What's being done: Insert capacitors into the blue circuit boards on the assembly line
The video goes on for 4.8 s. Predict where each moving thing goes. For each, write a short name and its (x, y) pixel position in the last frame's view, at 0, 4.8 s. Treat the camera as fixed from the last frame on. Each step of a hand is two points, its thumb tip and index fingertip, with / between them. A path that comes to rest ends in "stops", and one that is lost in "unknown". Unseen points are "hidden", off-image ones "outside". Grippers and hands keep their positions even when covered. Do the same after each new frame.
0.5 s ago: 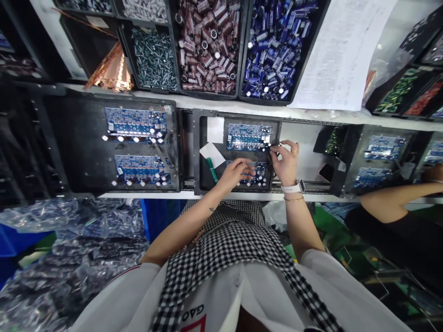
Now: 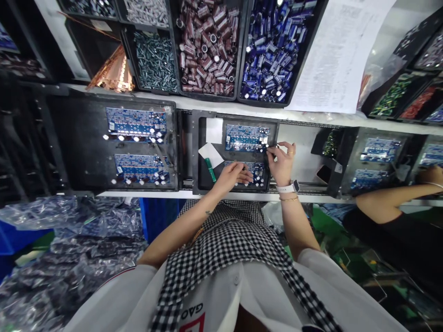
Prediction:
handful of blue capacitors: (242, 175) (192, 213)
left hand: (242, 163)/(246, 168) (196, 207)/(196, 210)
right hand: (268, 152)/(266, 151) (232, 200)/(235, 196)

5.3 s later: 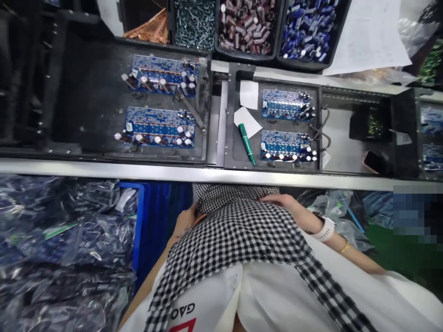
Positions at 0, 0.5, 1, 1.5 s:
handful of blue capacitors: (246, 179) (272, 167) (302, 153) (274, 138)
blue capacitor: hidden hidden (325, 143) (299, 104)
right hand: (267, 212)/(258, 202) (290, 214)/(279, 207) (336, 161)/(326, 147) (305, 103)/(295, 104)

